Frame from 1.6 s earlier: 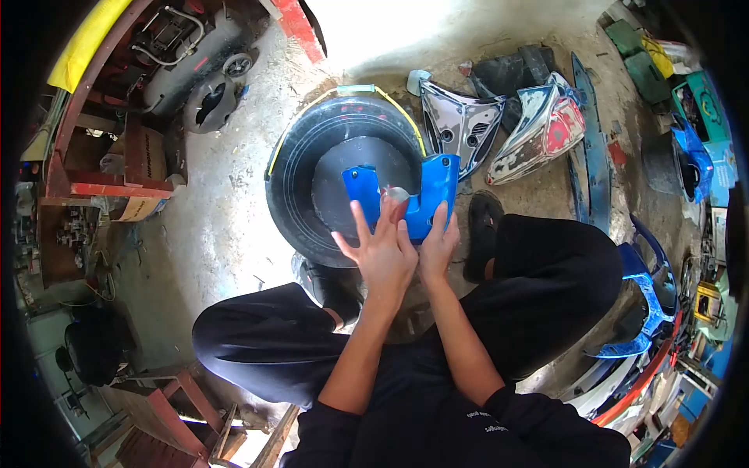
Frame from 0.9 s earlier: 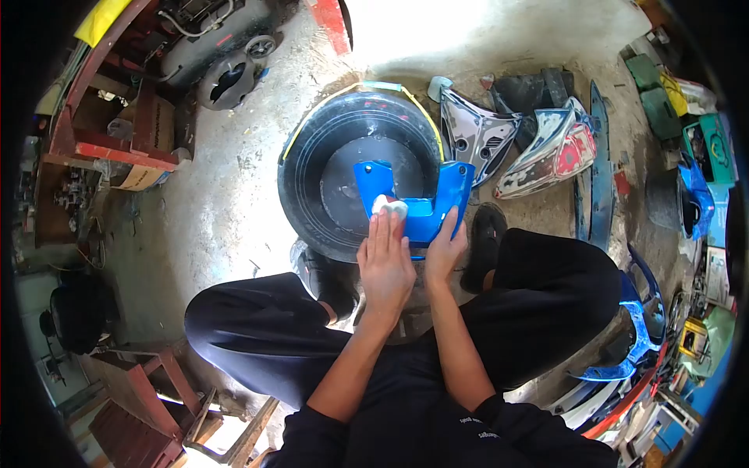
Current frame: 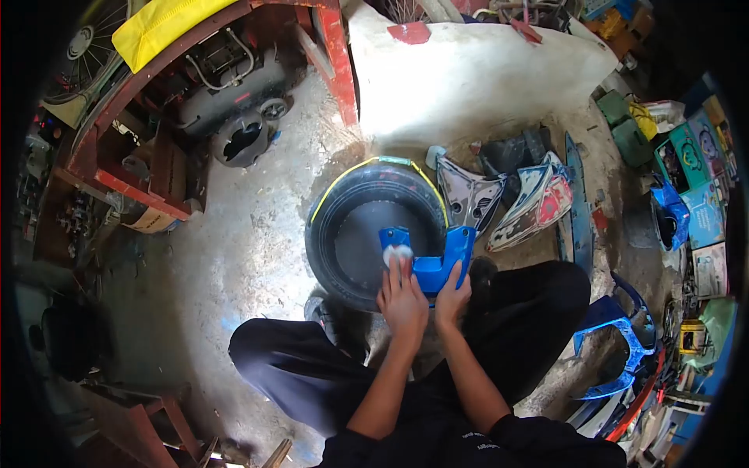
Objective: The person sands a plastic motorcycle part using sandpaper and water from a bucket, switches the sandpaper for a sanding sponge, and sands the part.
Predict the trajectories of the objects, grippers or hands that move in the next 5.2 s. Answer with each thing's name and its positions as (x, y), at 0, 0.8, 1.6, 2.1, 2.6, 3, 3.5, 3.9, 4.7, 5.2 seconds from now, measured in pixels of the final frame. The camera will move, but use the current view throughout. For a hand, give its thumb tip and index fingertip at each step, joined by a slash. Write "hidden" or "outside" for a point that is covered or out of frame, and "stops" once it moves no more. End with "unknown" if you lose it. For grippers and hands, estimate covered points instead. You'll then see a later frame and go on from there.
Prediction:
blue U-shaped plastic motorcycle part: (428, 273) (433, 275) (442, 276) (456, 250) (473, 245) (464, 248) (458, 256) (434, 268) (420, 284) (428, 280)
worn red sandpaper with white back: (398, 254) (408, 231) (494, 83) (523, 29) stops
square white sanding pad: hidden hidden hidden hidden hidden (530, 18) (525, 18) (426, 74) (389, 266) (397, 280)
left hand: (414, 278)/(401, 259) (409, 243)/(406, 248) (476, 208)/(465, 202) (523, 46)/(522, 38) (520, 35)/(532, 32) (524, 23)/(532, 19) (521, 17)/(522, 13) (436, 68)/(419, 54) (393, 276)/(389, 263) (425, 290)/(400, 270)
right hand: (459, 263)/(451, 271) (464, 267)/(450, 274) (478, 270)/(462, 275) (489, 246)/(475, 253) (502, 246)/(487, 246) (492, 252)/(480, 250) (487, 254)/(477, 251) (468, 257)/(455, 267) (447, 270)/(440, 276) (447, 267)/(442, 273)

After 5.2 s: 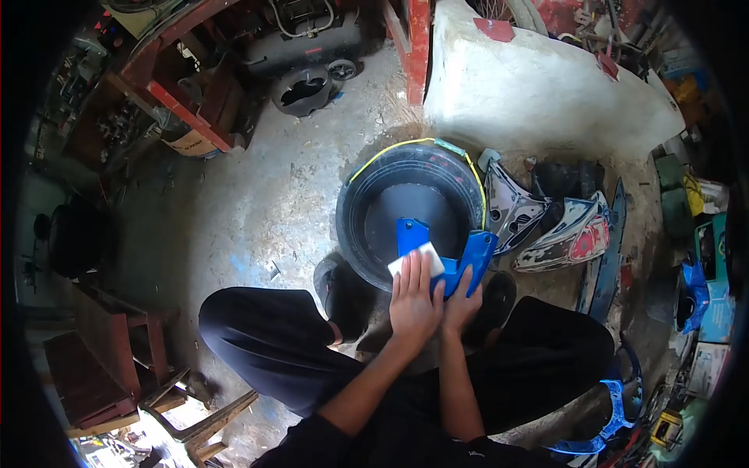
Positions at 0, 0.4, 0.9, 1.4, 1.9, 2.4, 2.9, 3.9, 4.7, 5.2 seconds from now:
square white sanding pad: (418, 263) (417, 264) (416, 240) (399, 238) (413, 245) (410, 234) (414, 246) (416, 238) (416, 235) (409, 217)
left hand: (443, 283)/(424, 254) (441, 272)/(423, 246) (441, 253)/(418, 229) (434, 233)/(425, 219) (428, 245)/(405, 229) (427, 250)/(414, 226) (431, 262)/(421, 240) (432, 252)/(421, 233) (434, 247)/(423, 227) (427, 222)/(416, 208)

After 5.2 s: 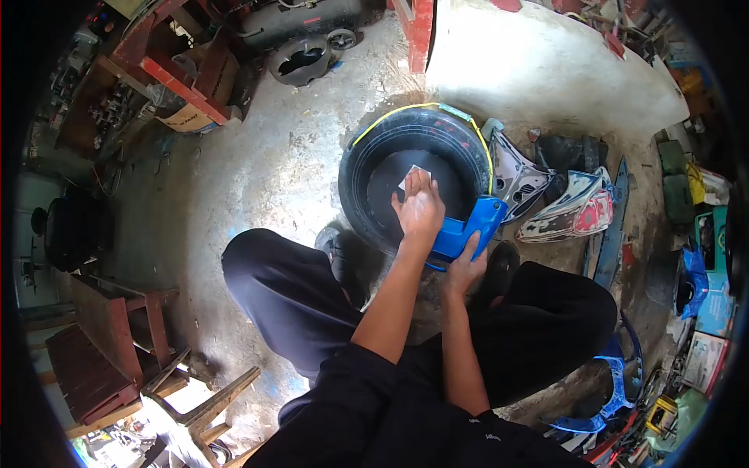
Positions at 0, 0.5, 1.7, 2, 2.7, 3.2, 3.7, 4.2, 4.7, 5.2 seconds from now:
square white sanding pad: (414, 180) (418, 196) (419, 195) (417, 189) (423, 215) (419, 187) (423, 188) (426, 213) (424, 226) (422, 203)
left hand: (433, 185)/(422, 172) (437, 214)/(423, 192) (436, 205)/(427, 189) (436, 198)/(425, 180) (439, 229)/(431, 209) (436, 192)/(428, 178) (441, 197)/(433, 182) (443, 230)/(436, 209) (442, 242)/(433, 218) (439, 215)/(431, 194)

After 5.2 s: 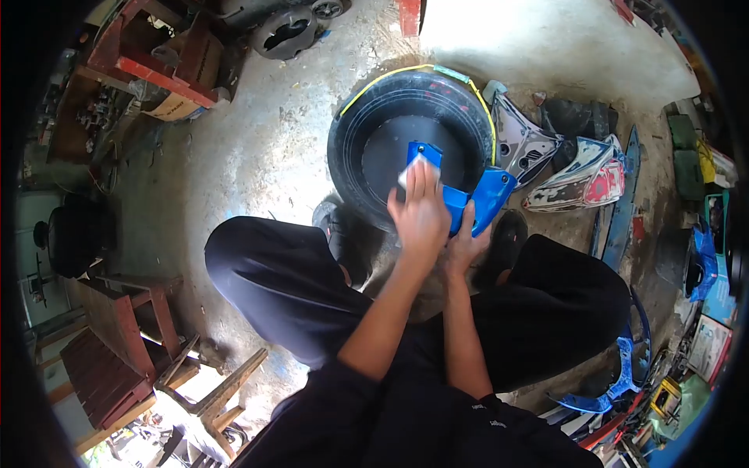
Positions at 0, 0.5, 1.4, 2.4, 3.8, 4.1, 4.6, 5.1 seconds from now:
square white sanding pad: (418, 173) (417, 146) (414, 155) (413, 177) (424, 161) (420, 154) (429, 150) (425, 173)
left hand: (438, 186)/(427, 163) (438, 155)/(427, 137) (434, 167)/(422, 149) (429, 191)/(418, 170) (443, 179)/(431, 156) (439, 167)/(430, 147) (447, 165)/(437, 146) (442, 195)/(433, 172)

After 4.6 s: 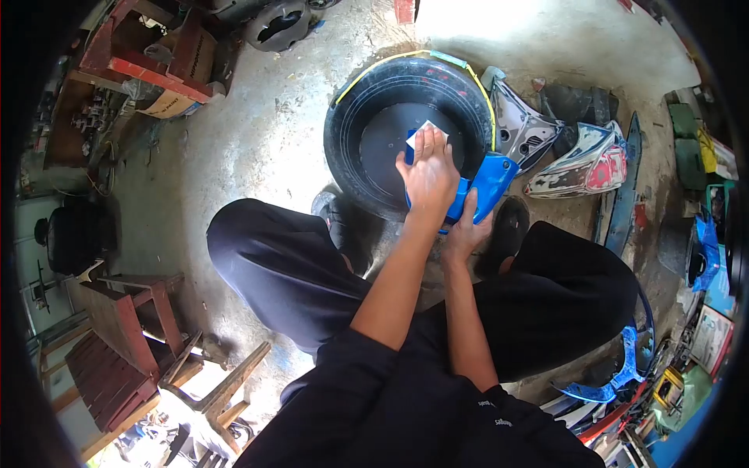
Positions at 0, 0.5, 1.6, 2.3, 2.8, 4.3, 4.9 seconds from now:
square white sanding pad: (427, 136) (424, 159) (422, 139) (422, 192) (420, 162) (423, 129) (423, 176)
left hand: (446, 151)/(435, 131) (442, 181)/(432, 158) (443, 152)/(434, 131) (440, 214)/(433, 187) (441, 179)/(429, 153) (437, 146)/(429, 130) (439, 199)/(433, 177)

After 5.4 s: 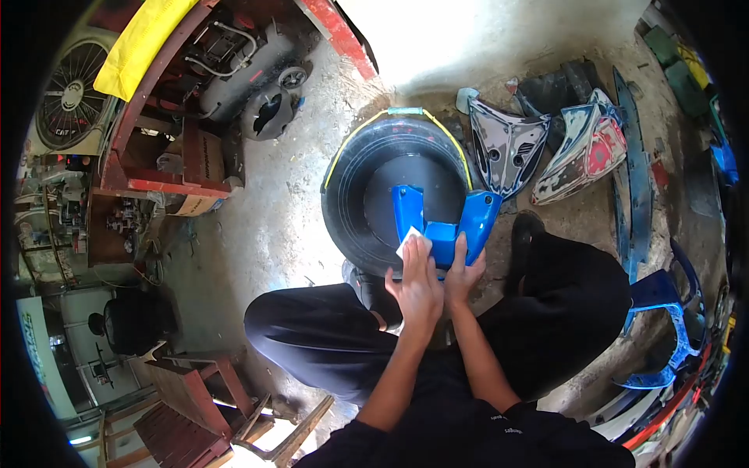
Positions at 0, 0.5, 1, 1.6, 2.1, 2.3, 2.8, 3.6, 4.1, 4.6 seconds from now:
square white sanding pad: (413, 243) (401, 204) (402, 191) (417, 225) (417, 236) (402, 194) (430, 243) (416, 225) (391, 212) (419, 214)
left hand: (431, 261)/(417, 239) (411, 219)/(400, 204) (412, 206)/(405, 192) (433, 244)/(422, 220) (431, 256)/(422, 233) (413, 210)/(406, 193) (436, 264)/(438, 238) (431, 249)/(431, 225) (404, 227)/(394, 204) (434, 235)/(433, 212)

